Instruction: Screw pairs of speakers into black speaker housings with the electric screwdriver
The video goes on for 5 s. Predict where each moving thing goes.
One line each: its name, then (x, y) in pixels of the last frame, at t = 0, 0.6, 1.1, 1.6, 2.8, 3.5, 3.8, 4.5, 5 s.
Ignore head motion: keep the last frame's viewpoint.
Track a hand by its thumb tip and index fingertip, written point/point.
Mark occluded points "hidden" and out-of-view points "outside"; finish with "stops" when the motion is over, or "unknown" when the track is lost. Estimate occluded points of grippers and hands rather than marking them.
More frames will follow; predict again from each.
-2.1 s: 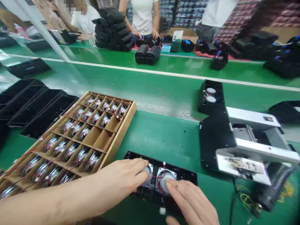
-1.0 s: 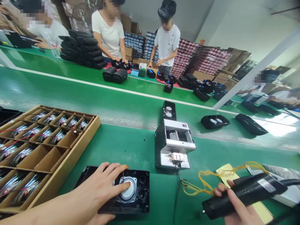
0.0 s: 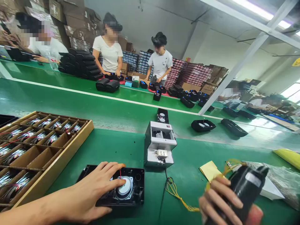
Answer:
black electric screwdriver: hidden (202, 138) (196, 138) hidden (154, 137) (154, 136) (155, 134) (164, 128) (159, 127)
left hand: (100, 204)/(125, 185) (102, 207)/(127, 185) (104, 206)/(126, 186) (106, 207)/(127, 185) (110, 204)/(128, 185) stops

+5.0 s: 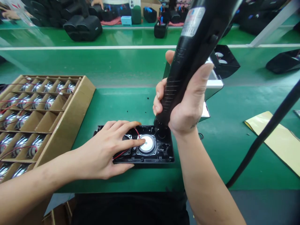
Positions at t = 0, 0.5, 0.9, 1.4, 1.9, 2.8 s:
black electric screwdriver: (187, 56) (190, 55) (188, 60) (187, 57) (184, 62) hidden
left hand: (130, 160)/(145, 144) (130, 160)/(145, 143) (130, 160)/(145, 143) (130, 160)/(145, 144) (129, 160)/(145, 144) (134, 140)/(147, 132)
right hand: (213, 55)/(164, 54) (217, 52)/(167, 53) (214, 54)/(165, 55) (217, 67)/(163, 65) (207, 69)/(158, 64) unknown

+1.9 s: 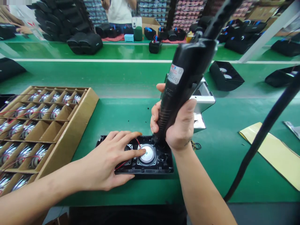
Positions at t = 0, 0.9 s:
black electric screwdriver: (179, 89) (284, 96)
left hand: (130, 170)/(146, 154) (136, 150)/(148, 143)

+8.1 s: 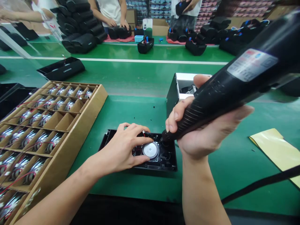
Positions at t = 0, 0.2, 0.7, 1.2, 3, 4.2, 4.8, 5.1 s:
black electric screwdriver: (227, 91) (216, 91) (204, 91) (193, 93) outside (189, 96) (168, 93) (164, 95)
left hand: (147, 156)/(152, 145) (147, 156)/(152, 144) (147, 156)/(152, 144) (147, 156)/(153, 144) (140, 170)/(144, 147) (146, 173)/(152, 152) stops
right hand: (273, 82)/(194, 78) (244, 96)/(185, 83) (220, 99)/(178, 104) (214, 104)/(170, 87) unknown

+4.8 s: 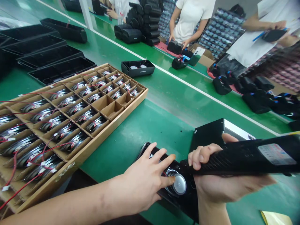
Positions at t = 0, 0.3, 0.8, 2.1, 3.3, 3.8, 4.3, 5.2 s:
black electric screwdriver: (248, 157) (243, 157) (237, 164) hidden outside outside (251, 158) (242, 152)
left hand: (166, 197)/(175, 180) (165, 197)/(175, 179) (166, 196)/(177, 179) (148, 174)/(160, 165) (147, 171)/(161, 165) (151, 177)/(162, 165) stops
right hand: outside/(224, 135) (299, 189)/(218, 137) (274, 191)/(206, 147) unknown

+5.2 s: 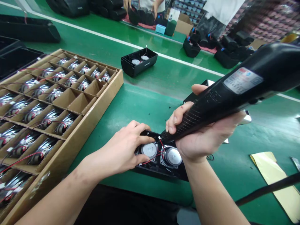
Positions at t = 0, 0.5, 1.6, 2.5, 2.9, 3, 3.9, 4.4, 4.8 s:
black electric screwdriver: (225, 97) (217, 104) outside hidden hidden hidden (174, 82) (167, 87) (161, 92)
left hand: (147, 157)/(154, 143) (146, 157)/(154, 145) (139, 164)/(150, 149) (133, 165)/(148, 152) (137, 170)/(146, 153) (138, 172)/(145, 153) (140, 173)/(145, 153) stops
right hand: (259, 95)/(192, 88) (249, 131)/(176, 102) unknown

